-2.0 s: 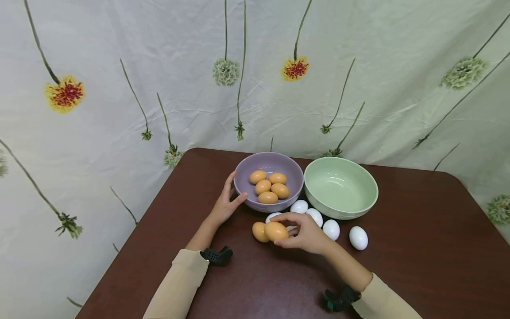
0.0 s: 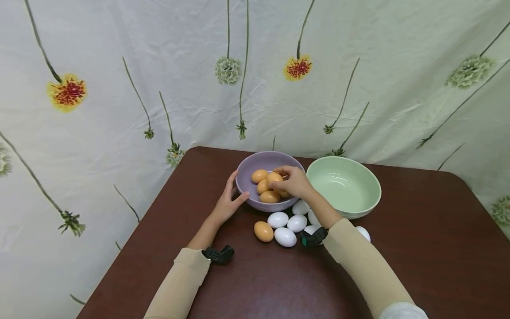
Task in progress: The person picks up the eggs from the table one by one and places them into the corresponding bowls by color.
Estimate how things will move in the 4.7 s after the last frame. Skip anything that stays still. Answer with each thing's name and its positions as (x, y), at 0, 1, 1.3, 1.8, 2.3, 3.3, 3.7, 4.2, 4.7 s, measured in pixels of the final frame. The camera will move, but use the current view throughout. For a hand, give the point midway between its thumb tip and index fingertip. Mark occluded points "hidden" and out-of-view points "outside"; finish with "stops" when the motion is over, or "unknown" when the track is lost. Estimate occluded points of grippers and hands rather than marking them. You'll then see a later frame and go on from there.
brown egg: (275, 181) (273, 188) (272, 191) (272, 195) (273, 195) (277, 193) stops
right hand: (261, 178) (260, 186) (261, 190) (261, 194) (260, 194) (261, 185) (259, 195) (258, 204) (251, 219)

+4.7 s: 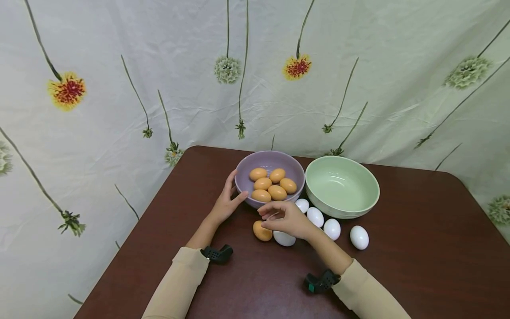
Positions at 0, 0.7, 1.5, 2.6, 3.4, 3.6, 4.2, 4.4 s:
brown egg: (262, 230) (262, 231) (256, 237) (257, 230) (261, 208) (263, 202) (267, 190) (269, 189)
right hand: (250, 218) (248, 225) (243, 237) (242, 229) (247, 208) (248, 203) (253, 190) (255, 188)

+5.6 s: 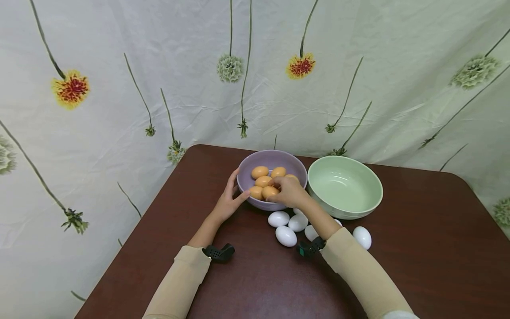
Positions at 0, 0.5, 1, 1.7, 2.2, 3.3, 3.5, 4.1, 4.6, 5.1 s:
right hand: (258, 193) (258, 195) (258, 197) (258, 195) (259, 187) (289, 176) (297, 174) (327, 173) (352, 170) (369, 176)

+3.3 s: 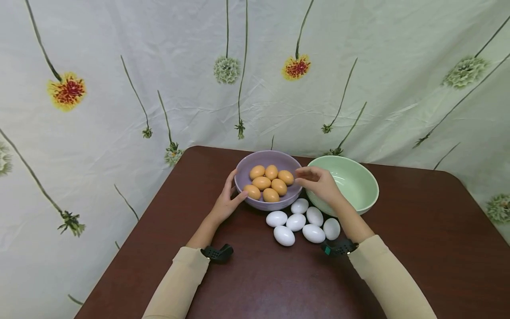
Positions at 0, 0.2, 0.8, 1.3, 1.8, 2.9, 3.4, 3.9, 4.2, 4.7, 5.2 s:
right hand: (286, 176) (294, 174) (323, 172) (348, 170) (365, 175) (361, 188) stops

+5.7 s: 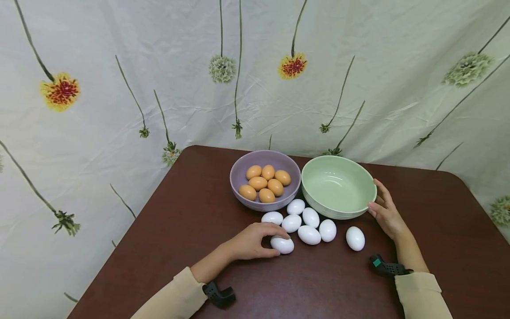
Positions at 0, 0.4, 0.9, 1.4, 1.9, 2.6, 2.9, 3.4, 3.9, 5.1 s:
white egg: (282, 245) (282, 247) (281, 245) (289, 232) (299, 216) (320, 187) (326, 183) (332, 184) (335, 190) (334, 199)
left hand: (274, 246) (277, 248) (277, 247) (284, 234) (294, 218) (315, 188) (321, 185) (327, 186) (330, 191) (326, 202)

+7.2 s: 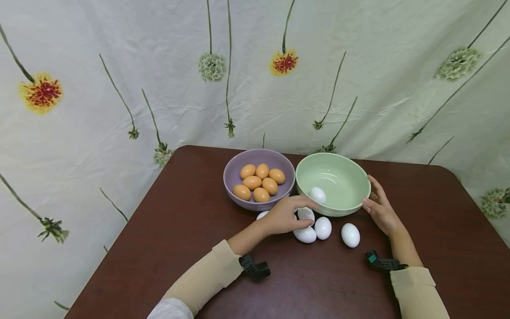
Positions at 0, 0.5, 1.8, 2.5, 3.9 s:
white egg: (305, 234) (306, 234) (306, 248) (308, 242) (321, 190)
left hand: (306, 216) (304, 234) (306, 251) (308, 245) (322, 192)

